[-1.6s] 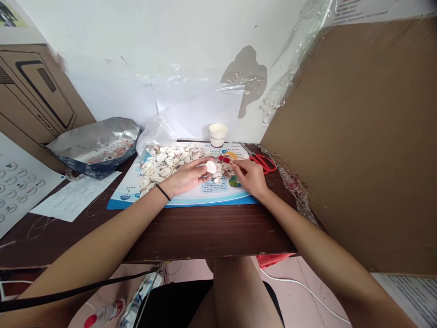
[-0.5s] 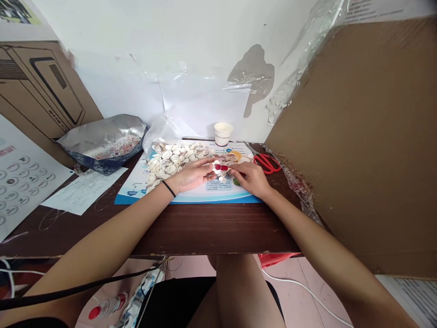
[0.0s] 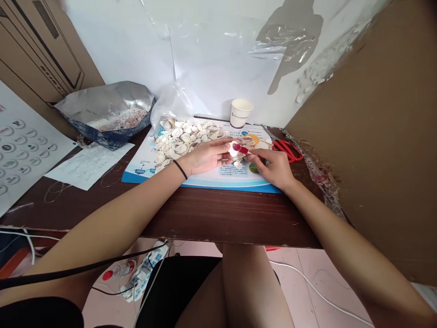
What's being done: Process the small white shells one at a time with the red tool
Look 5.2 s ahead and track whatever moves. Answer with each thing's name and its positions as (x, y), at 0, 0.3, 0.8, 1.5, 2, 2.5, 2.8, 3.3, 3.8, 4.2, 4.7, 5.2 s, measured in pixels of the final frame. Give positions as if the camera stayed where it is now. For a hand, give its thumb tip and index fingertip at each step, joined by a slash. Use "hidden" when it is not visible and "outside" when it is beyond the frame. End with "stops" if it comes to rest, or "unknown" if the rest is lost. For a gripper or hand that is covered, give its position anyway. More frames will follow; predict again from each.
small red brush tool: (244, 150) (249, 143) (243, 148) (240, 150) (248, 145) (250, 143) (246, 145) (243, 151) (243, 152) (243, 152) (247, 145) (238, 150)
left hand: (233, 146)/(240, 141) (234, 145)/(238, 146) (233, 143)/(237, 145) (233, 142)/(234, 149) (235, 149)/(240, 148) (233, 148)/(238, 143) (234, 151)/(240, 147) (233, 148)/(238, 143) (232, 147)/(234, 146) (232, 147)/(237, 142) stops
right hand: (250, 156)/(245, 156) (253, 151)/(250, 150) (252, 152)/(247, 150) (251, 155)/(244, 150) (256, 152)/(248, 147) (256, 151)/(249, 147) (254, 152)/(247, 146) (252, 157)/(245, 154) (249, 159)/(243, 157) (250, 159)/(243, 156) (255, 153)/(248, 150) (249, 156)/(242, 154)

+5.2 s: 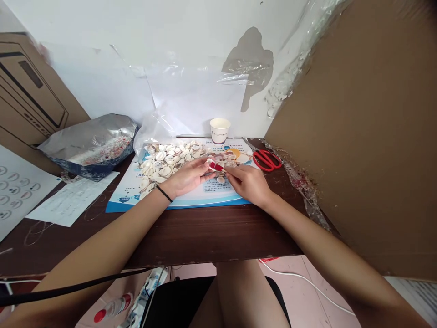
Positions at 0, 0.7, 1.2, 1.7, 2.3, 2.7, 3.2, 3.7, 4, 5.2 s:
small red brush tool: (219, 168) (223, 177) (223, 170) (228, 164) (223, 166) (224, 163) (225, 164) (228, 159) (223, 165) (223, 164)
right hand: (229, 172)/(224, 170) (232, 177)/(225, 177) (236, 170)/(227, 168) (239, 165)/(230, 163) (233, 169)/(226, 164) (233, 168)/(227, 164) (233, 168)/(227, 163) (235, 166)/(230, 162) (231, 170)/(226, 166) (231, 171)/(226, 168)

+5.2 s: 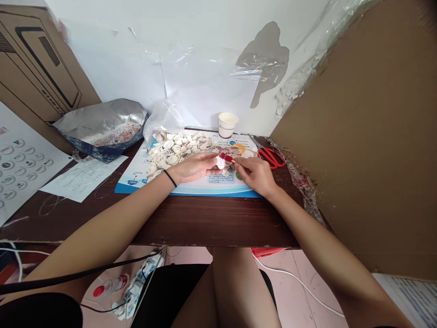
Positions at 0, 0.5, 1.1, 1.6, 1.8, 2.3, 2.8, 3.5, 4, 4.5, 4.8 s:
small red brush tool: (229, 159) (228, 160) (227, 161) (226, 162) (227, 161) (220, 175) (225, 164) (229, 166) (229, 158) (227, 162) (237, 159)
left hand: (219, 162)/(225, 159) (219, 163)/(224, 156) (219, 161)/(224, 157) (218, 160)/(223, 158) (218, 156)/(222, 160) (216, 154)/(224, 156) (218, 159)/(224, 153) (217, 156)/(224, 152) (219, 161)/(225, 155) (219, 158)/(224, 153) (217, 156)/(223, 152)
right hand: (236, 165)/(231, 162) (234, 167)/(229, 163) (234, 169)/(228, 164) (233, 170)/(227, 164) (233, 170)/(228, 165) (229, 177)/(222, 176) (235, 167)/(227, 164) (240, 165)/(232, 165) (239, 163)/(232, 159) (238, 166)/(230, 162) (246, 162)/(237, 161)

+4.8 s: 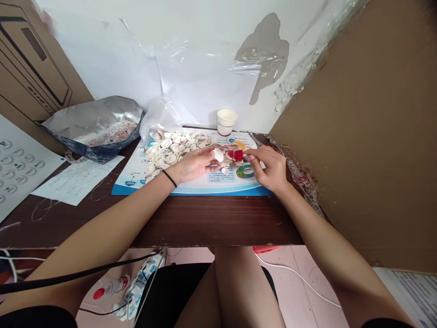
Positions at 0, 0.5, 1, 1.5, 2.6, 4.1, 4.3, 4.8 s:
small red brush tool: (238, 156) (233, 157) (227, 161) (229, 162) (230, 161) (233, 151) (229, 156) (224, 161)
right hand: (248, 159)/(238, 158) (244, 159)/(237, 158) (236, 162)/(231, 163) (236, 165)/(229, 162) (234, 163)/(228, 161) (239, 158)/(232, 152) (238, 159)/(231, 154) (232, 166)/(223, 160)

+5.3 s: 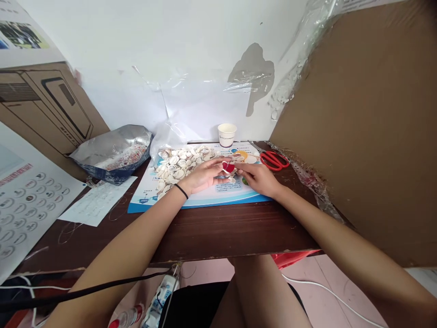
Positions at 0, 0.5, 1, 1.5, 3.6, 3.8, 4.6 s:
small red brush tool: (231, 168) (234, 171) (234, 169) (234, 167) hidden (274, 127) (233, 165)

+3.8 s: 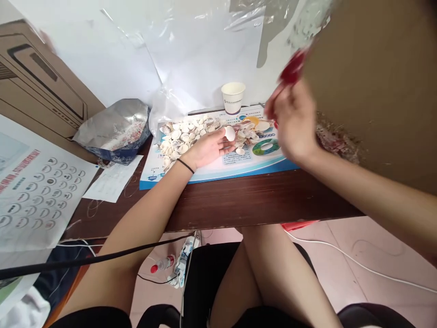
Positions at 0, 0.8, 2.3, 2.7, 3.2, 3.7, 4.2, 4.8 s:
small red brush tool: (292, 72) (239, 133) (240, 134) (239, 132) (241, 140) (240, 141) (248, 128) (240, 135)
right hand: (268, 103)/(256, 113) (248, 137)/(240, 138) (250, 135)/(240, 134) (250, 135)/(239, 131) (251, 139)/(240, 140) (250, 139)/(239, 139) (256, 132)/(246, 131) (250, 135)/(242, 134)

